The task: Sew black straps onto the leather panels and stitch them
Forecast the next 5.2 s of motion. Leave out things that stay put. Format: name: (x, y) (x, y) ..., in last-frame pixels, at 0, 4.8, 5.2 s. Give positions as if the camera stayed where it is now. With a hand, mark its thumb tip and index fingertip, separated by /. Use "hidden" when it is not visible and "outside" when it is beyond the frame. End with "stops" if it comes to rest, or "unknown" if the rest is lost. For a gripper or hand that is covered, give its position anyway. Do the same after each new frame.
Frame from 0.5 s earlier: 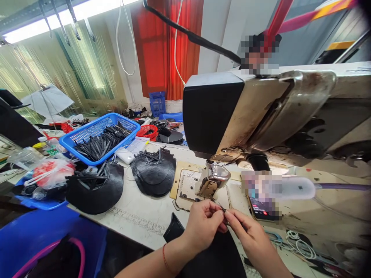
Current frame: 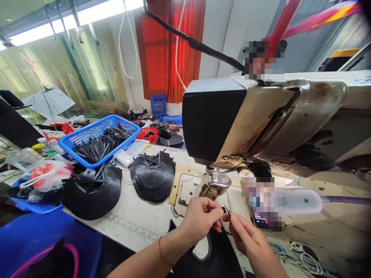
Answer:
short black strap: (223, 212) (192, 215) (199, 219)
red thread snips: (231, 218) (240, 221) (243, 238)
left hand: (227, 211)/(222, 212) (208, 198)/(202, 193) (197, 221)/(206, 226)
right hand: (230, 216)/(228, 229) (239, 223)/(239, 222) (243, 231)/(232, 223)

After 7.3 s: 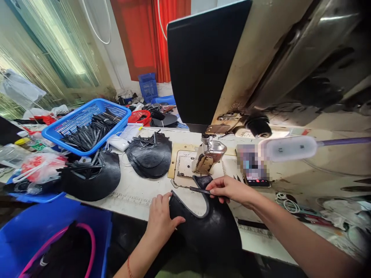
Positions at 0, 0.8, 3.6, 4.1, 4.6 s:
black U-shaped leather panel: (209, 232) (192, 227) (203, 166) (202, 165) (206, 166)
short black strap: (201, 191) (184, 194) (227, 156) stops
left hand: (178, 218)/(172, 195) (182, 200)/(179, 190) (208, 146)/(203, 152) (209, 153)/(207, 150) (209, 139)/(209, 139)
right hand: (209, 193)/(208, 192) (193, 195)/(185, 193) unknown

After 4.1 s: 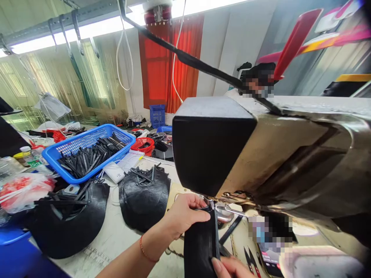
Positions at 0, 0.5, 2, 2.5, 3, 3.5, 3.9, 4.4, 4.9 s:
black U-shaped leather panel: (201, 251) (206, 251) (208, 277) outside outside outside outside outside (210, 276)
short black strap: (231, 230) (231, 230) (231, 230) (237, 234) (243, 237) (243, 233) (240, 233) (240, 230) (236, 229)
left hand: (211, 218)/(208, 211) (212, 198)/(212, 196) (205, 234)/(197, 216) (212, 242)/(205, 227) (216, 240)/(211, 221) (217, 244)/(211, 222) (217, 240)/(211, 222) stops

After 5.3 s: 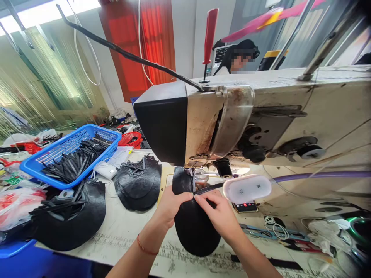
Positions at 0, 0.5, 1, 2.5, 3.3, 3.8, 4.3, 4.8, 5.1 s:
black U-shaped leather panel: (196, 224) (198, 231) (193, 234) (193, 233) (195, 235) (195, 229) (193, 214) (192, 209) (194, 207)
left hand: (196, 195)/(194, 188) (195, 196)/(194, 188) (195, 195)/(191, 191) (194, 196)/(192, 190) (194, 196)/(192, 192) (195, 196)/(195, 190) (196, 195)/(194, 185) (194, 187)/(194, 181) (194, 182)/(193, 177)
right hand: (197, 195)/(197, 203) (195, 197)/(199, 206) (197, 194)/(197, 207) (195, 198)/(199, 211) (195, 200)/(197, 211) (198, 203)/(203, 212) unknown

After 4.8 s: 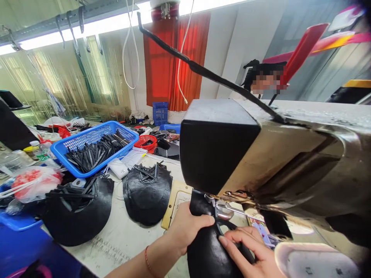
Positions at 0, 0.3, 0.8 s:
left hand: (215, 222)/(213, 213) (215, 215)/(214, 207) (214, 213)/(214, 207)

